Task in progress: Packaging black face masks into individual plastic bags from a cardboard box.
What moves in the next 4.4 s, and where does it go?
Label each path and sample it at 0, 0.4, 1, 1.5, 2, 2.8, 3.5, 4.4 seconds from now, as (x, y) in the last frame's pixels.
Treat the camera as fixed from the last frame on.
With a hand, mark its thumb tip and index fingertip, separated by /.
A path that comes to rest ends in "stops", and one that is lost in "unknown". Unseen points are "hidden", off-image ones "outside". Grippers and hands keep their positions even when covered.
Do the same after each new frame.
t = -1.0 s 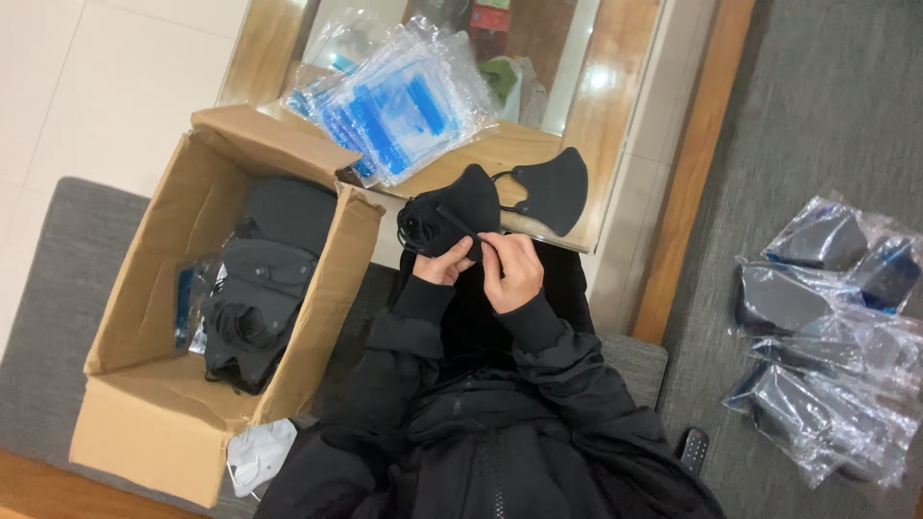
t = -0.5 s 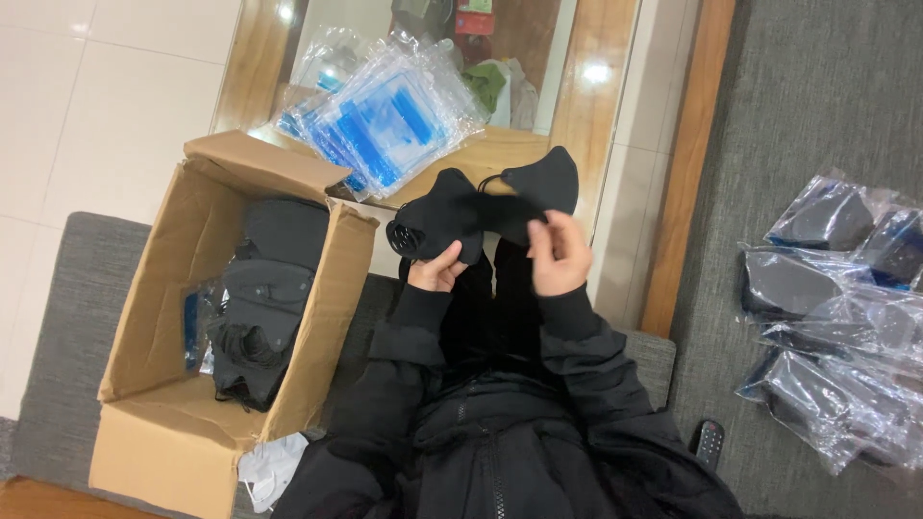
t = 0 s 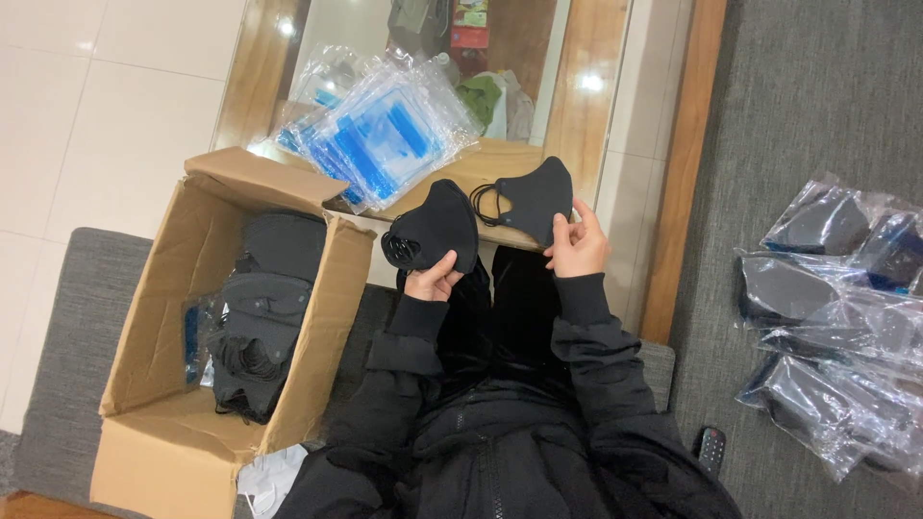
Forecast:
left hand: (455, 255)/(447, 237) (456, 258)/(449, 236) (464, 264)/(453, 238) (470, 265)/(462, 243) (473, 263)/(466, 246) (471, 263)/(461, 245) (457, 258)/(452, 250) (454, 260)/(454, 253)
right hand: (562, 217)/(576, 203) (545, 223)/(557, 207) (509, 236)/(525, 209) (466, 261)/(487, 215) (477, 263)/(490, 222) (475, 263)/(474, 252) (552, 218)/(558, 210) (553, 214)/(565, 189)

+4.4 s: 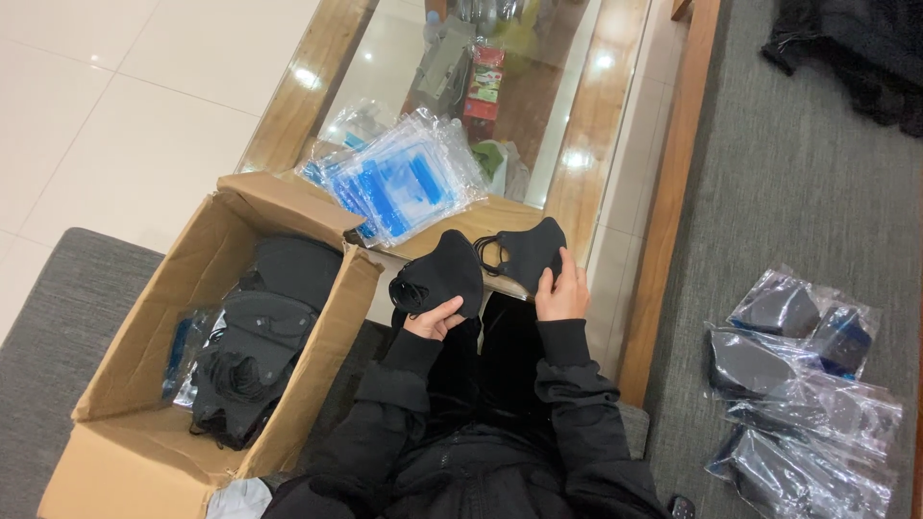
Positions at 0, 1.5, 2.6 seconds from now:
right hand: (550, 270)/(562, 249) (467, 300)/(467, 289) (534, 267)/(537, 278)

